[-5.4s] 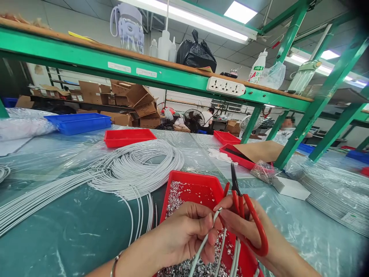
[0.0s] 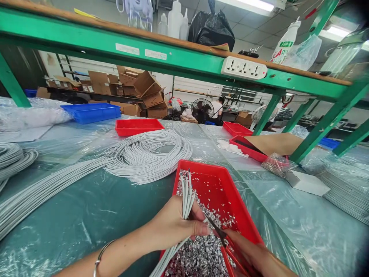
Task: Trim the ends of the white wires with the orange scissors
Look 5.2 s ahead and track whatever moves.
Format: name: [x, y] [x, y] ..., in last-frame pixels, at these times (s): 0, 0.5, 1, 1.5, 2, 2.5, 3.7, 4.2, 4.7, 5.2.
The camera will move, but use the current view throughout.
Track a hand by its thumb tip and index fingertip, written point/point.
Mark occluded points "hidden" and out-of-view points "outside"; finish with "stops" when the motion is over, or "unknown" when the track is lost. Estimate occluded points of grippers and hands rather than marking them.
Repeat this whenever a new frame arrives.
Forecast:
orange-handled scissors: hidden [249, 225] [226, 214] [230, 217] [230, 218] [233, 209] [232, 235] [230, 210] [228, 208] [235, 211]
bunch of white wires: [184, 223] [184, 226] [186, 232] [184, 228] [184, 229] [184, 226] [185, 226] [188, 225] [193, 229] [191, 230]
left hand: [213, 231]/[200, 223] [213, 231]/[206, 232] [213, 243]/[204, 238] [213, 229]/[203, 234] [213, 237]/[200, 231] [203, 205]/[202, 208] [209, 214]/[205, 226] [213, 224]/[204, 229] [215, 232]/[218, 248] [220, 234]/[206, 233]

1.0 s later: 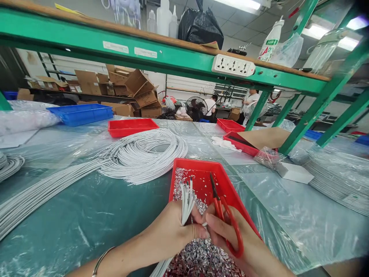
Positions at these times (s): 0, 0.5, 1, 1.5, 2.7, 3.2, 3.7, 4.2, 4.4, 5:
orange-handled scissors: [220, 206] [224, 208] [223, 209] [227, 201] [226, 225] [223, 202] [221, 200] [227, 202] [222, 206] [225, 202]
left hand: [208, 234]/[200, 230] [208, 221]/[200, 226] [209, 228]/[196, 224] [198, 199]/[197, 203] [204, 207]/[201, 219] [208, 216]/[200, 222] [209, 223]/[213, 238] [215, 224]/[202, 225] [212, 225]/[208, 235] [214, 223]/[208, 234]
right hand: [204, 221]/[210, 229] [202, 223]/[202, 222] [200, 229]/[202, 225] [214, 207]/[216, 206] [236, 243]/[219, 216] [203, 214]/[209, 218] [212, 205]/[218, 233] [208, 220]/[212, 221] [215, 207]/[221, 232] [211, 214]/[216, 228]

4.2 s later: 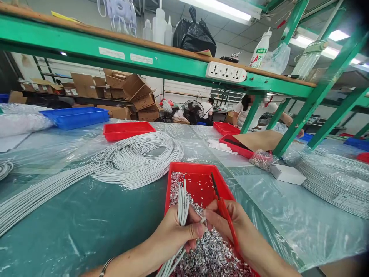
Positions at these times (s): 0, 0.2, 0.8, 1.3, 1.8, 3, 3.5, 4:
orange-handled scissors: [221, 205] [216, 209] [218, 205] [218, 199] [224, 207] [220, 203] [227, 207] [229, 210]
bunch of white wires: [182, 228] [183, 231] [182, 231] [182, 228] [182, 230] [187, 217] [193, 215] [188, 224]
left hand: [208, 227]/[196, 229] [206, 229]/[203, 239] [207, 226]/[202, 238] [207, 217]/[201, 230] [208, 221]/[201, 230] [212, 221]/[203, 226] unknown
right hand: [202, 223]/[206, 224] [208, 210]/[214, 235] [205, 217]/[210, 231] [204, 207]/[209, 218] [203, 223]/[208, 226] [207, 209]/[219, 217] [214, 221]/[206, 219] [210, 225]/[206, 221]

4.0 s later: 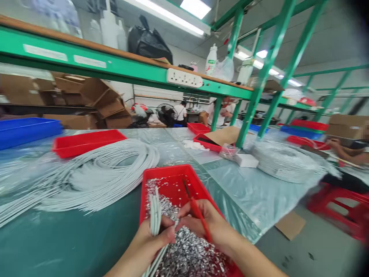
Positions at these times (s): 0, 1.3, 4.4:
orange-handled scissors: [194, 205] [188, 213] [184, 222]
bunch of white wires: [155, 232] [150, 242] [153, 246]
right hand: [175, 226]/[174, 223] [167, 233]/[177, 228] [176, 241]/[188, 265]

